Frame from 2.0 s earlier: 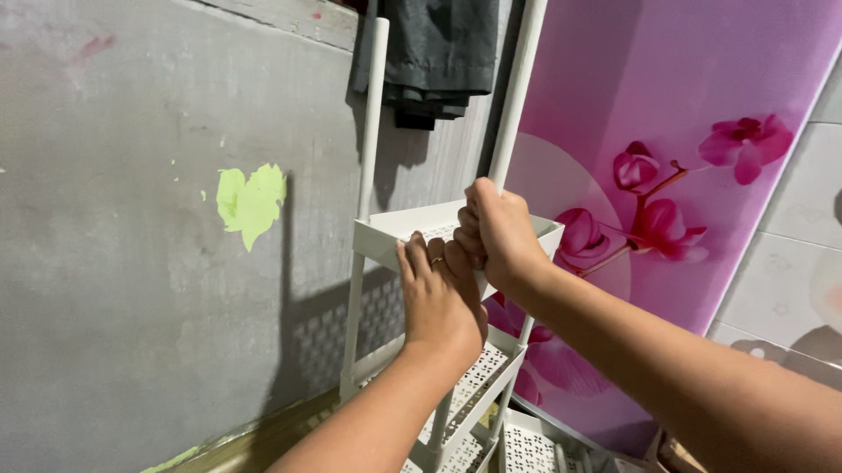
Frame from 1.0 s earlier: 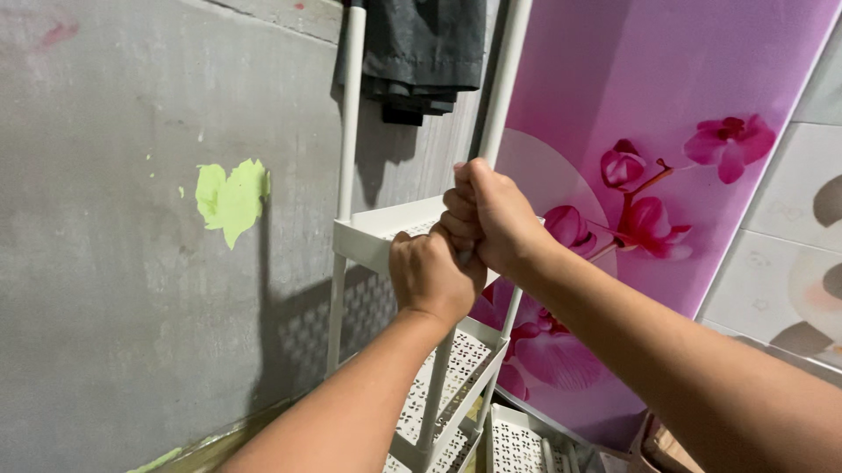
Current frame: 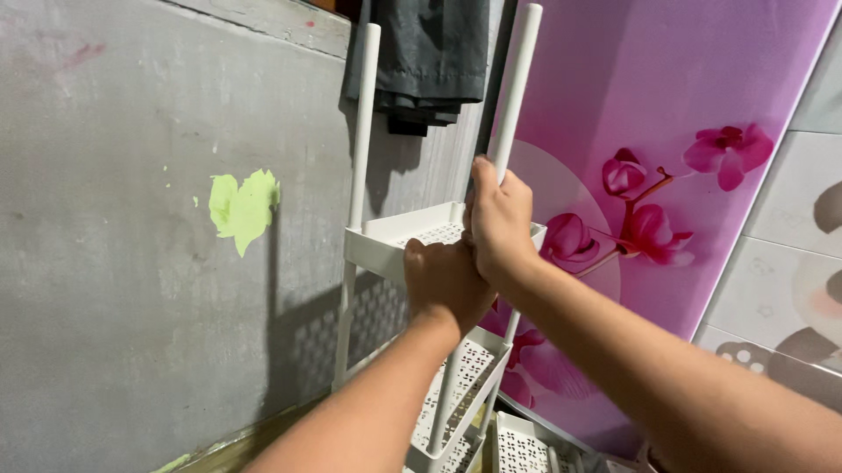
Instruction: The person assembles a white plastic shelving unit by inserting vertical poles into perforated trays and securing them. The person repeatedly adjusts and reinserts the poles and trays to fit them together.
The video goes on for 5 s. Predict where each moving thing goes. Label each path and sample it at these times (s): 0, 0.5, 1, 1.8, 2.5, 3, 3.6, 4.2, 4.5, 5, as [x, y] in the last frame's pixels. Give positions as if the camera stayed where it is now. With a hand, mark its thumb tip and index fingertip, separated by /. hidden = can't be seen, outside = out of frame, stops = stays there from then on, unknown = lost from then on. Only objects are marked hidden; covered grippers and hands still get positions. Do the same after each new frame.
white plastic pole: [504, 142] [503, 138] [499, 128] [490, 132] [584, 193] [646, 384] outside stops
left hand: [490, 262]/[473, 278] [485, 267]/[469, 280] [489, 255]/[469, 284] [486, 259]/[472, 269] [506, 316]/[504, 248] [571, 365]/[582, 323] [532, 431]/[533, 404] [538, 429]/[543, 414] [550, 399]/[558, 388] [483, 272]/[494, 254]
right hand: [480, 164]/[476, 191] [474, 170]/[479, 190] [468, 170]/[484, 193] [462, 170]/[479, 189] [566, 198]/[563, 197] [624, 384]/[623, 374] outside outside/[578, 462] [561, 421]/[565, 399] [534, 275]/[541, 248]

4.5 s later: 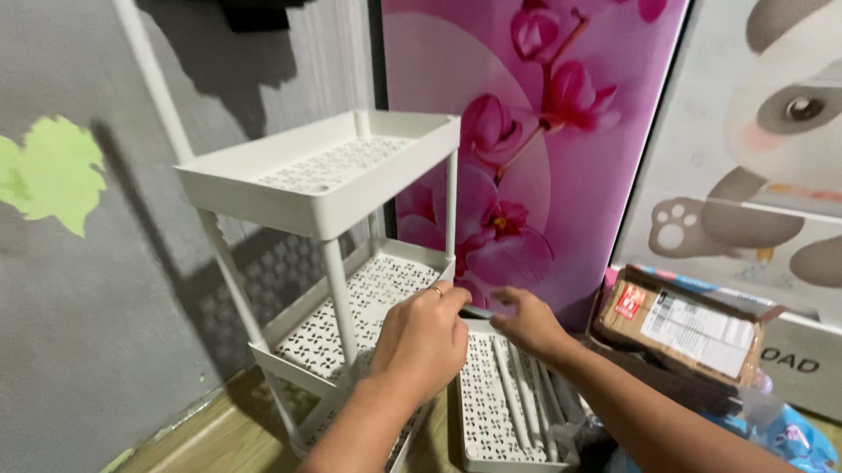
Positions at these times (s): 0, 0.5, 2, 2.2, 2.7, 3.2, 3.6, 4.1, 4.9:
white plastic tiered shelving unit: [335, 289] [335, 289] [355, 292] [343, 290] [342, 284] [356, 289] [349, 281] stops
white plastic pole: [149, 72] [149, 72] [149, 72] [149, 72] outside outside outside outside [247, 5]
left hand: [456, 318]/[465, 301] [269, 189]/[282, 154] [275, 226]/[306, 185] [234, 217]/[253, 193] [276, 205]/[193, 139] [307, 204]/[220, 144] [310, 212]/[216, 153] [319, 205]/[262, 162] [313, 211]/[259, 165]
right hand: [493, 320]/[496, 295] [384, 171]/[402, 127] [409, 172]/[403, 135] [303, 124]/[311, 102] [176, 83]/[196, 73] [171, 39]/[198, 86] [132, 46]/[216, 92] [214, 47]/[232, 99] [219, 62]/[239, 73]

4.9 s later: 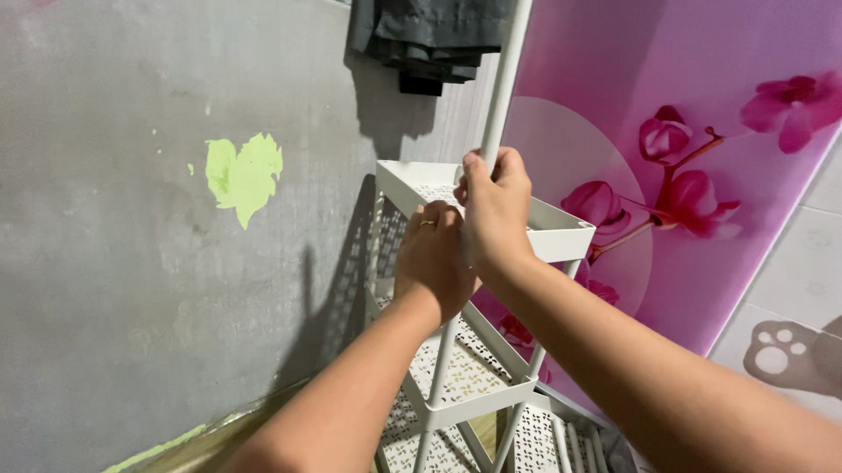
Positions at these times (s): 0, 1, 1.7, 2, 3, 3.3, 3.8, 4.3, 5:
white plastic tiered shelving unit: [458, 326] [455, 328] [455, 333] [461, 334] [462, 335] [456, 334] [455, 333] [442, 331] [462, 328]
white plastic pole: [496, 121] [475, 102] [475, 84] [478, 80] [488, 81] [483, 83] [489, 82] [485, 91] [497, 83]
left hand: [483, 259]/[457, 218] [467, 229]/[460, 237] [467, 220]/[462, 221] [468, 226]/[456, 227] [470, 213]/[441, 217] [466, 212]/[436, 218] [465, 210]/[437, 221] [464, 215]/[430, 220] [491, 223]/[441, 213]
right hand: [471, 151]/[475, 158] [445, 105]/[472, 141] [470, 88]/[469, 154] [454, 96]/[465, 153] [450, 130]/[465, 168] [447, 138]/[464, 170] [451, 145]/[464, 173] [447, 144]/[468, 173] [474, 152]/[499, 168]

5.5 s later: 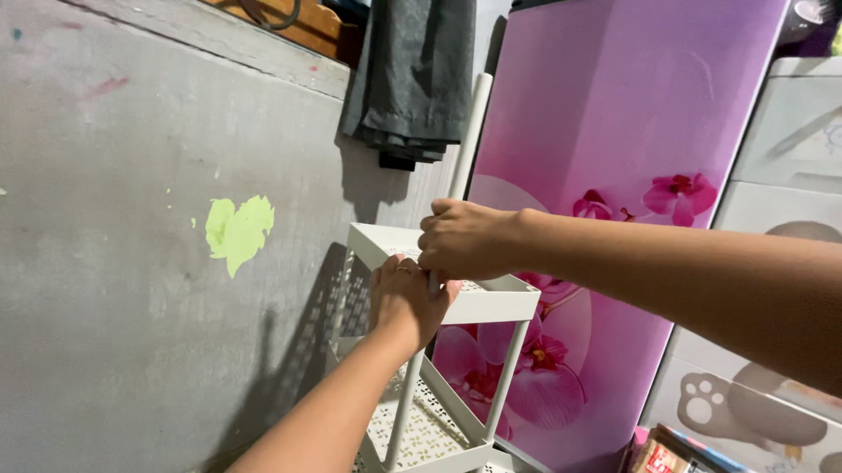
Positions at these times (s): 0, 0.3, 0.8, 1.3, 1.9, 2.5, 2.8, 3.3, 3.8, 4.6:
white plastic pole: [460, 181] [481, 177] [501, 181] [485, 178] [467, 189] [458, 180] [459, 180] [467, 180] [467, 181] [458, 185]
left hand: [458, 277]/[434, 284] [471, 272]/[446, 276] [487, 279]/[473, 278] [475, 275]/[446, 288] [456, 279]/[447, 288] [445, 284]/[436, 289] [451, 285]/[443, 290] [450, 288]/[444, 296] [463, 288]/[448, 289] [459, 294]/[451, 295]
right hand: [440, 280]/[446, 269] [455, 270]/[452, 263] [467, 273]/[478, 262] [473, 241]/[480, 233] [446, 202]/[448, 229] [431, 209]/[455, 234] [429, 210]/[455, 232] [445, 202]/[449, 221] [440, 212]/[445, 227] [439, 209]/[458, 232]

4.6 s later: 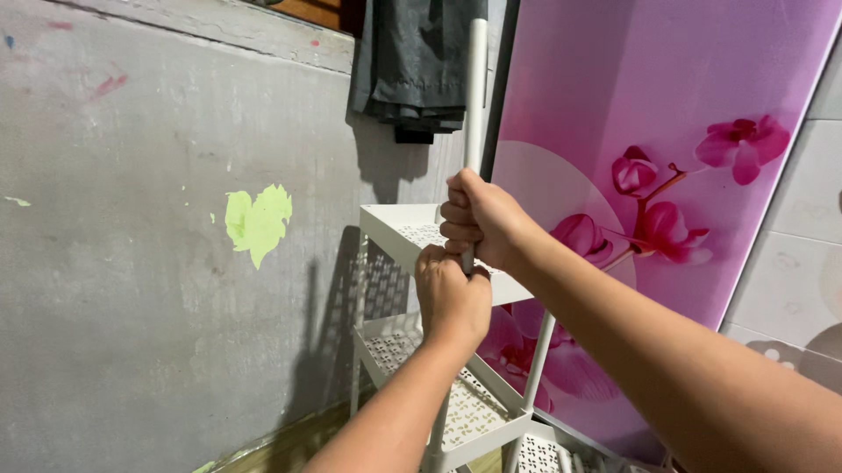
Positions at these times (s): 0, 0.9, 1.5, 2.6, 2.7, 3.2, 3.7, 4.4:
white plastic tiered shelving unit: [445, 361] [448, 364] [461, 356] [443, 358] [441, 356] [434, 359] [432, 375] [435, 372]
white plastic pole: [474, 151] [542, 196] [671, 346] outside stops
left hand: [478, 270]/[470, 270] [490, 272]/[480, 259] [580, 353]/[578, 337] [500, 427]/[504, 410] [494, 428]/[503, 413] [462, 435]/[468, 433] [461, 308]/[459, 301] [481, 293]/[500, 240]
right hand: [451, 178]/[473, 203] [546, 227]/[532, 224] [676, 380]/[662, 356] outside outside [565, 368]/[554, 374] [503, 318]/[490, 323] [490, 290]/[476, 301]

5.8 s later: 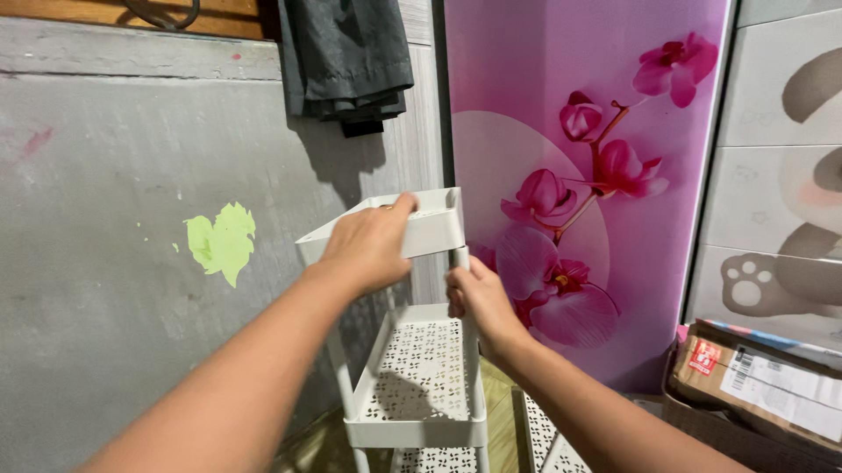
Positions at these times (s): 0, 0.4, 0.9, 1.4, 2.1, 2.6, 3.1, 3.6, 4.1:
white plastic tiered shelving unit: [408, 352] [429, 349] [415, 347] [405, 351] [409, 348] [402, 353] [394, 353] [390, 355] [381, 357]
left hand: [399, 260]/[407, 214] [372, 272]/[372, 245] [426, 271]/[431, 256] [449, 263]/[459, 223] [449, 274]/[465, 209] [438, 258]/[453, 201] [441, 257]/[445, 197] [427, 273]/[445, 195] [448, 242]/[441, 223]
right hand: [448, 274]/[450, 280] [486, 255]/[477, 266] [512, 258]/[519, 248] [450, 285]/[436, 292] [450, 268]/[439, 286] [446, 260]/[435, 277] [440, 253]/[430, 273] [433, 285]/[421, 281] [478, 342]/[452, 334]

